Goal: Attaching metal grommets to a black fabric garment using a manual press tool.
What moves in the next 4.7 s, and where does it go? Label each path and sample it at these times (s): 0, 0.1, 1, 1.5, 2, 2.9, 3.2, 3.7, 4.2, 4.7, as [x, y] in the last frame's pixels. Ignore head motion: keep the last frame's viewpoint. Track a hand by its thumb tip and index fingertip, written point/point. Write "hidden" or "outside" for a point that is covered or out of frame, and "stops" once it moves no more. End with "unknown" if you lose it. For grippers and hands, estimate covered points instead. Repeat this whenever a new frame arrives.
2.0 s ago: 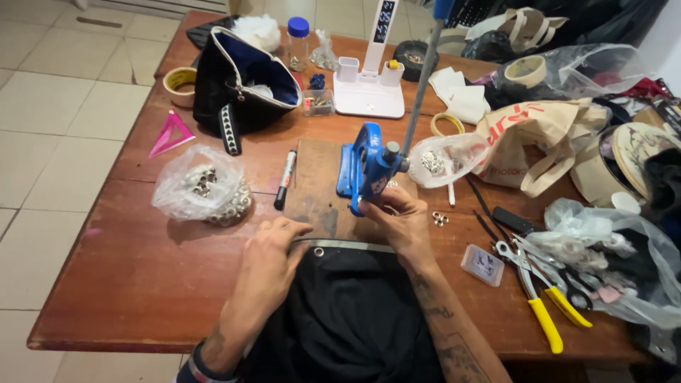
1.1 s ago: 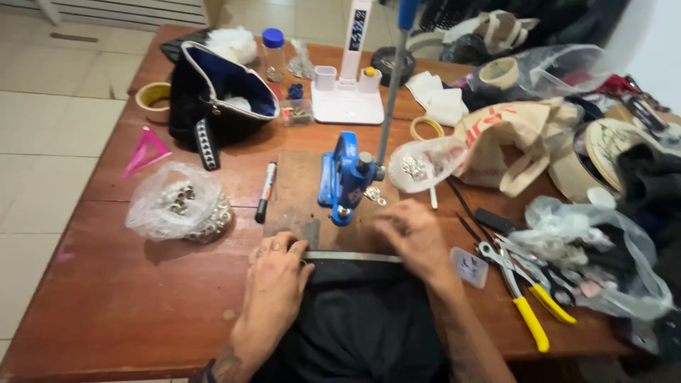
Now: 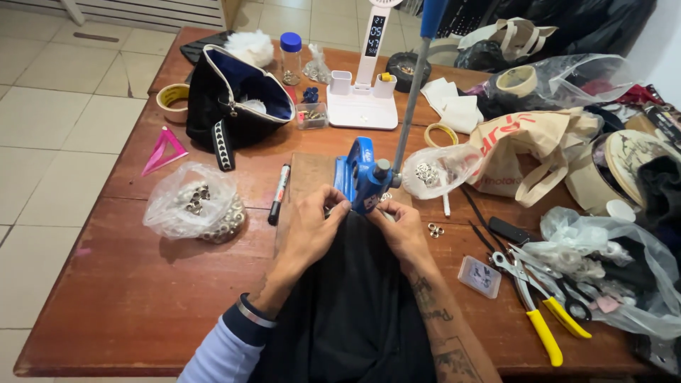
black fabric garment: [351, 303] [352, 303] [358, 294] [362, 296] [350, 302] [343, 306] [346, 309] [348, 307] [347, 306] [338, 301]
press lever with blue grip: [416, 85] [416, 85] [416, 85] [416, 85] [416, 85] [416, 85] [416, 85] [416, 85] [418, 128] [393, 232]
left hand: [347, 206]/[345, 204] [349, 207]/[346, 203] [358, 220]/[361, 207] [357, 223]/[359, 209] [358, 225]/[358, 208] [354, 232]/[358, 209] [355, 232]/[357, 207] [352, 231]/[356, 208] [347, 231]/[353, 212] [347, 230]/[351, 211]
right hand: [365, 207]/[371, 216] [363, 208]/[370, 216] [390, 210]/[393, 205] [396, 212]/[412, 204] [365, 227]/[367, 220] [354, 219]/[354, 214] [351, 222]/[355, 218] [409, 179]/[399, 152] [519, 26]/[443, 56] [429, 317]/[414, 328]

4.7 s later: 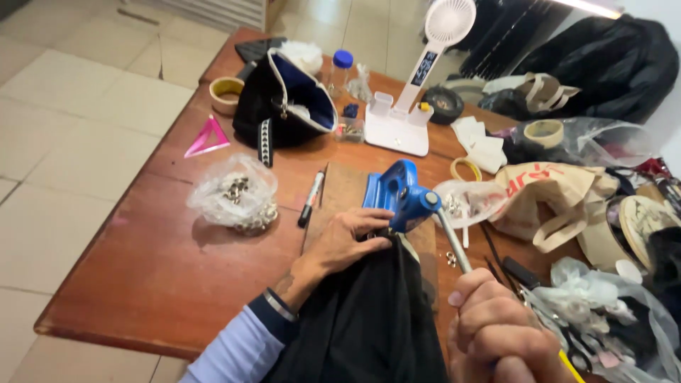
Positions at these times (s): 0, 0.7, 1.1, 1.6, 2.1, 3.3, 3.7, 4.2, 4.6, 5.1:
black fabric garment: [367, 317] [366, 311] [379, 325] [373, 318] [383, 341] [383, 369] [385, 365] [376, 366] [370, 371] outside
press lever with blue grip: [462, 261] [444, 287] [507, 131] [481, 132] stops
small silver grommet: [392, 238] [392, 238] [392, 238] [391, 232] [374, 266] [346, 306] [351, 300] hidden hidden hidden
small silver grommet: hidden hidden hidden hidden hidden hidden [468, 247] [396, 236] [395, 242] [395, 242]
left hand: [386, 248]/[392, 231] [386, 250]/[392, 231] [389, 249]/[394, 229] [379, 233]/[372, 230] [372, 254]/[370, 256] [339, 298]/[335, 280] [339, 303]/[345, 280] [353, 312]/[365, 292] [352, 315]/[363, 299] [358, 305]/[359, 297]
right hand: [506, 349]/[482, 357] [420, 342]/[423, 365] [585, 56]/[527, 46] [411, 239]/[406, 241] [423, 280]/[423, 285] [457, 258]/[459, 250] [475, 245]/[472, 241] [400, 245]/[405, 237] [402, 271]/[416, 248] [381, 322]/[381, 311]

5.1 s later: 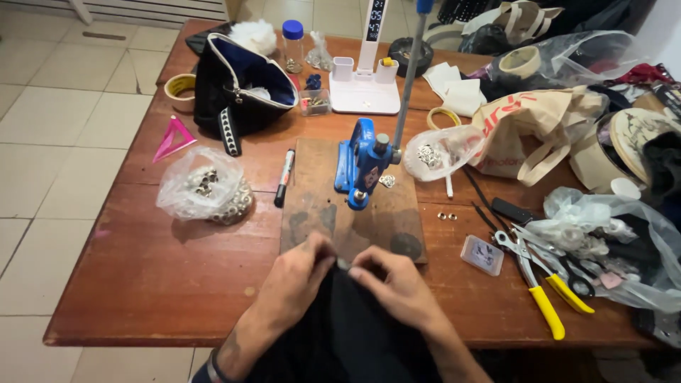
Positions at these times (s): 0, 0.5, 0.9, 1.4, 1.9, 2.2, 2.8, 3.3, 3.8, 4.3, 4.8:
black fabric garment: [340, 335] [355, 283] [354, 283] [357, 279] [356, 278] [363, 272] [358, 274] [358, 280] [349, 282] stops
thin silver washer: hidden hidden hidden hidden hidden hidden [389, 183] [410, 194] [363, 194] hidden hidden
left hand: [330, 262]/[329, 255] [345, 193]/[345, 203] [341, 181]/[342, 194] [345, 186]/[342, 182] [360, 198]/[360, 184] [360, 199]/[363, 183] [360, 205]/[360, 187] [360, 206]/[360, 186] [356, 206]/[357, 187] stops
right hand: [356, 275]/[356, 265] [370, 189]/[370, 195] [365, 180]/[367, 183] [363, 185]/[369, 182] [383, 183]/[389, 176] [397, 182]/[405, 173] [394, 187]/[410, 179] [409, 199]/[417, 198] [363, 204]/[361, 198] [355, 198]/[351, 194] [344, 197]/[354, 192]

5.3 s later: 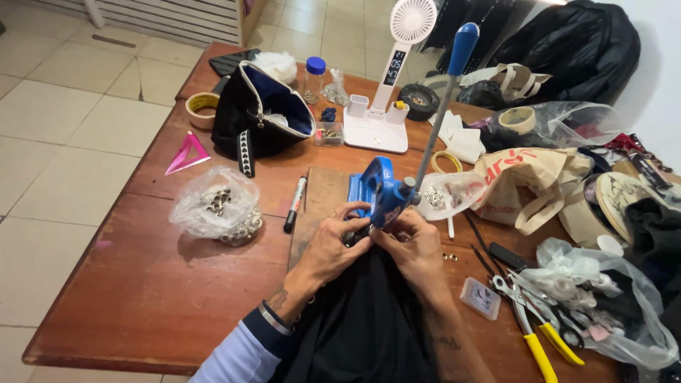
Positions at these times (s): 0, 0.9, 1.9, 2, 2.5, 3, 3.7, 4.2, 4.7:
black fabric garment: [364, 319] [368, 313] [368, 316] [366, 313] [360, 309] [356, 300] [363, 266] [365, 308] [402, 356]
press lever with blue grip: [439, 115] [439, 115] [442, 114] [465, 108] [437, 249] [420, 275] [443, 117] stops
small silver grommet: hidden [378, 228] [378, 228] [378, 228] [378, 228] [378, 228] [378, 228] [381, 245] hidden
left hand: [372, 241]/[378, 220] [378, 245]/[381, 221] [372, 246]/[379, 227] [372, 246]/[378, 227] [368, 248]/[374, 229] [367, 245]/[374, 227] [361, 238]/[364, 205] [366, 238]/[360, 233] [367, 323]/[365, 322]
right hand: [367, 232]/[377, 228] [385, 224]/[383, 221] [528, 6]/outside outside [438, 306]/[441, 336] [406, 335]/[407, 348] [400, 222]/[387, 195] [389, 237]/[389, 238] [461, 305]/[452, 312]

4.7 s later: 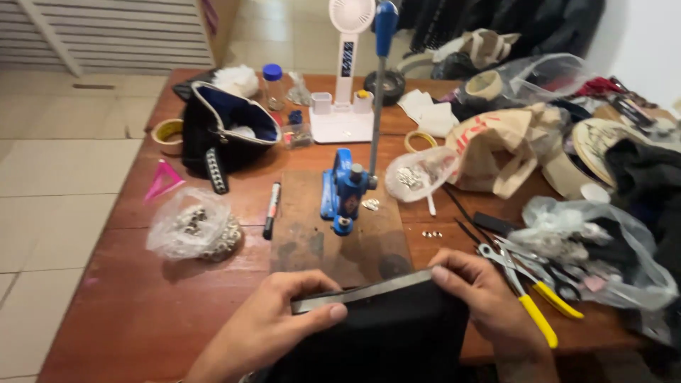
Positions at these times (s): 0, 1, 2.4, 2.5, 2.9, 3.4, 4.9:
black fabric garment: [378, 335] [373, 326] [350, 323] [351, 316] [348, 304] stops
small silver grommet: hidden [434, 224] [342, 222] stops
left hand: [336, 309]/[337, 309] [328, 282]/[319, 278] [329, 245]/[327, 250] [329, 228]/[329, 233] [328, 211]/[326, 215] [343, 220]/[344, 204] [351, 235]/[348, 216]
right hand: [433, 276]/[426, 285] [417, 227]/[418, 221] [363, 240]/[359, 247] [361, 224]/[359, 231] [357, 207]/[359, 215] [349, 212]/[351, 215] [375, 214]/[380, 205]

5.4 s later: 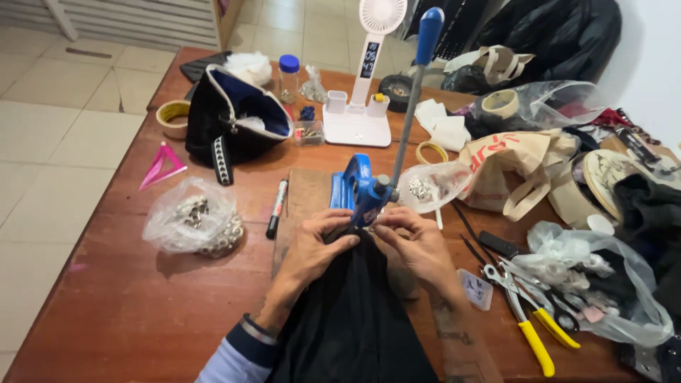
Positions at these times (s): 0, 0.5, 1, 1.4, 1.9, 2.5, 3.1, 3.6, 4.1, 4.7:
black fabric garment: [351, 314] [346, 319] [345, 320] [347, 323] [348, 321] [348, 319] [349, 319] [346, 314] [336, 307] [337, 313]
press lever with blue grip: [411, 109] [411, 109] [411, 109] [411, 109] [411, 109] [411, 109] [411, 109] [418, 115] [395, 240] [401, 281]
right hand: [372, 225]/[373, 220] [353, 233]/[355, 225] [345, 241]/[352, 228] [352, 239]/[355, 230] [349, 239]/[355, 226] [353, 240]/[360, 231] [361, 240]/[366, 214] outside/[436, 14] [409, 313]/[418, 336] [383, 338]/[388, 358]

